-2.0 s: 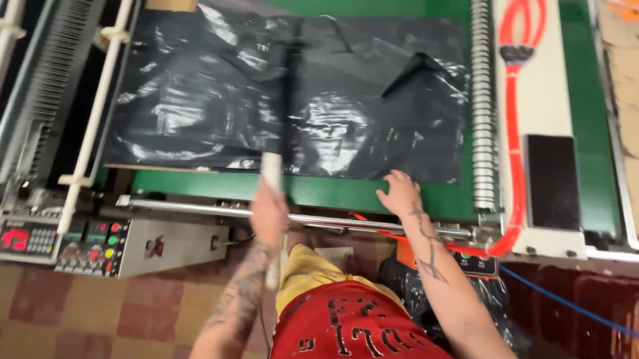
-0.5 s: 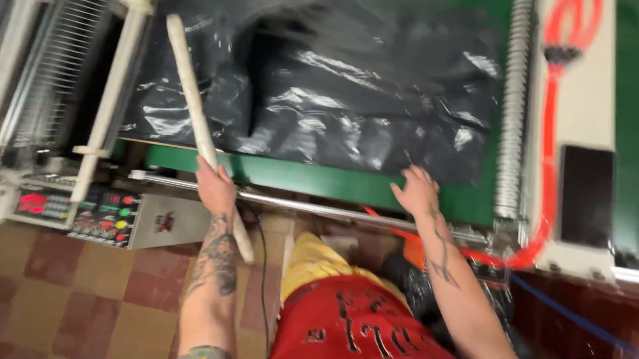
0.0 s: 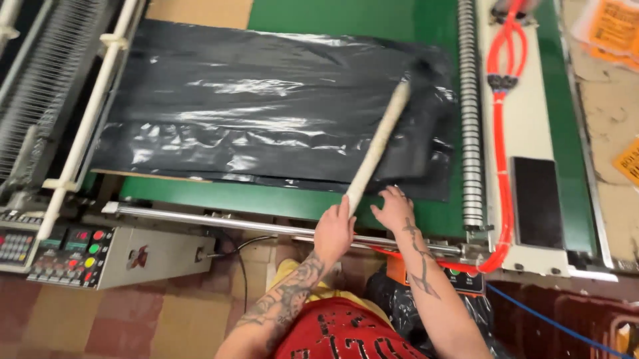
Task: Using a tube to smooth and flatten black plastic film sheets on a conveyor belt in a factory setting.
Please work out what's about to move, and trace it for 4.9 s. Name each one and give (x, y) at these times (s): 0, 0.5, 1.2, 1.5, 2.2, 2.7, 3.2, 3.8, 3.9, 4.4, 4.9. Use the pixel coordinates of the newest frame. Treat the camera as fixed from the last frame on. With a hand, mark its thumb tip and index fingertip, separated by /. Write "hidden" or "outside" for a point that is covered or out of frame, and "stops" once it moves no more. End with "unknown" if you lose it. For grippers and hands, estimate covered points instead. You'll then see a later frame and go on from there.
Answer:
long white tube: (359, 185) (222, 158) (177, 167) (341, 186) (201, 169) (150, 178) (293, 170) (303, 174) (234, 158) (154, 179) (295, 167)
left hand: (354, 219)/(345, 196) (235, 199)/(215, 187) (197, 194)/(173, 187) (330, 218)/(322, 198) (217, 202)/(195, 191) (175, 192)/(147, 193) (287, 212)/(276, 194) (293, 211)/(284, 191) (242, 203)/(224, 190) (179, 194)/(153, 194) (288, 210)/(276, 190)
right hand: (372, 206)/(380, 194) (375, 200)/(389, 187) (369, 206)/(378, 192) (372, 207)/(379, 195) (372, 205)/(384, 195) (376, 209)/(384, 197) (370, 208)/(376, 196) (375, 198)/(382, 197) (367, 204)/(376, 190) (362, 207)/(374, 189) (361, 206)/(366, 192)

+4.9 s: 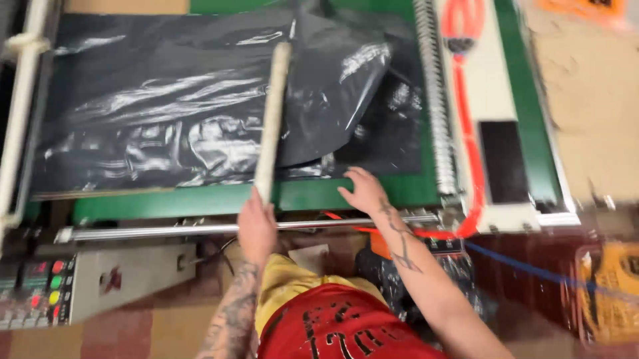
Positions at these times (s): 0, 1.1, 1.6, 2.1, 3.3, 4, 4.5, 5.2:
long white tube: (268, 160) (169, 168) (131, 168) (92, 168) hidden (264, 190) (313, 184) (132, 195)
left hand: (268, 206)/(251, 187) (189, 213)/(169, 202) unknown
right hand: (343, 189)/(346, 174) (419, 246)/(432, 230) (319, 228)/(339, 218) (326, 227)/(344, 221) (349, 223)/(364, 225) (336, 218)/(343, 216) (281, 282)/(274, 294) (325, 227)/(314, 234)

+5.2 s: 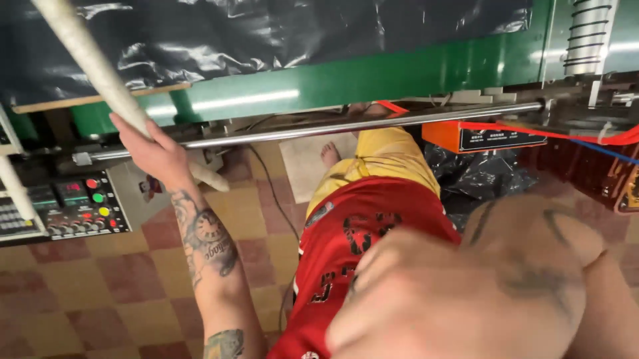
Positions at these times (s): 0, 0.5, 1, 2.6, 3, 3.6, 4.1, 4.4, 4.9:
long white tube: (118, 98) (69, 104) (61, 77) hidden hidden (274, 51) (87, 99) (94, 99) (379, 60)
left hand: (151, 124)/(114, 116) (126, 135)/(89, 136) (141, 128)/(104, 128) unknown
right hand: (422, 148)/(404, 159) (400, 112)/(419, 76) (391, 94)/(409, 60) (400, 85)/(420, 51) (400, 86)/(417, 52) (406, 62)/(419, 51) (396, 75)/(413, 44) (395, 78)/(412, 50) (398, 80)/(414, 53)

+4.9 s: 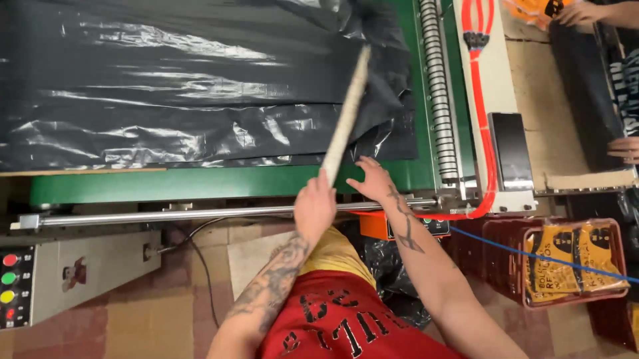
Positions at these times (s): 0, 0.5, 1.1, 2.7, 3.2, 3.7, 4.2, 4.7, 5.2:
long white tube: (332, 162) (240, 141) (72, 167) (122, 200) (248, 171) (340, 149) (71, 146) (102, 158) (345, 160)
left hand: (332, 192)/(320, 171) (247, 187)/(227, 169) (121, 190)/(83, 191) (186, 156)/(161, 147) unknown
right hand: (346, 181)/(356, 164) (352, 173)/(361, 165) (341, 182)/(356, 159) (358, 185)/(370, 165) (353, 203)/(355, 209) (362, 200)/(368, 208) (354, 190)/(364, 171) (348, 188)/(359, 172) (354, 187)/(363, 170)

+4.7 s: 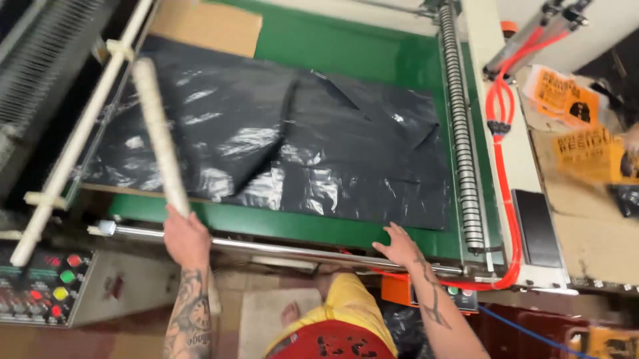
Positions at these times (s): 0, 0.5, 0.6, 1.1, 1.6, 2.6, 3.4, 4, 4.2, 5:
long white tube: (173, 184) (373, 217) (372, 226) (205, 187) (146, 192) (353, 213) (157, 185) (362, 217) (338, 206) (163, 189)
left hand: (195, 218)/(170, 209) (367, 247)/(361, 223) (368, 248)/(364, 224) (217, 214)/(198, 200) (172, 206)/(145, 203) (349, 241)/(343, 219) (183, 214)/(159, 207) (355, 243)/(349, 221) (330, 237)/(324, 217) (186, 216)/(172, 214)
right hand: (372, 246)/(385, 232) (378, 246)/(388, 231) (379, 244)/(389, 230) (382, 237)/(393, 225) (379, 239)/(391, 226) (380, 237)/(391, 228) (376, 242)/(388, 230) (378, 240)/(389, 229) (385, 234)/(393, 228) (380, 240)/(393, 227)

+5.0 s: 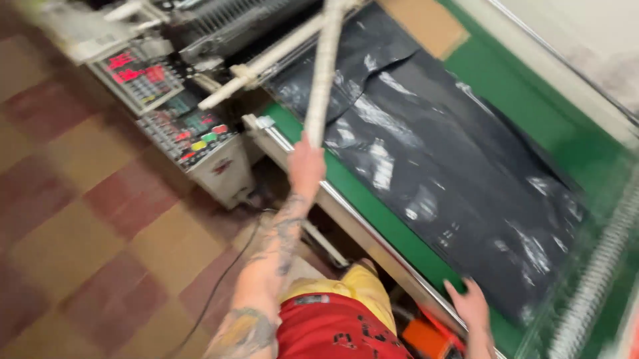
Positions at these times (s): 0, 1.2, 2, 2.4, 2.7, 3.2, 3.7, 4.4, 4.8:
long white tube: (316, 120) (479, 207) (319, 107) (327, 118) (321, 123) (320, 119) (313, 119) (400, 191) (445, 239)
left hand: (317, 151)/(309, 142) (464, 220)/(469, 202) (312, 145)/(304, 126) (325, 142)/(314, 124) (320, 144)/(310, 127) (316, 146)/(308, 129) (315, 145)/(302, 129) (385, 217)/(383, 196) (423, 260)/(428, 238)
right hand: (447, 281)/(463, 279) (440, 278)/(460, 277) (449, 290)/(453, 309) (463, 290)/(464, 313) (465, 291)/(465, 310) (459, 290)/(459, 318) (459, 291)/(458, 317) (447, 290)/(442, 304) (446, 289)/(443, 306)

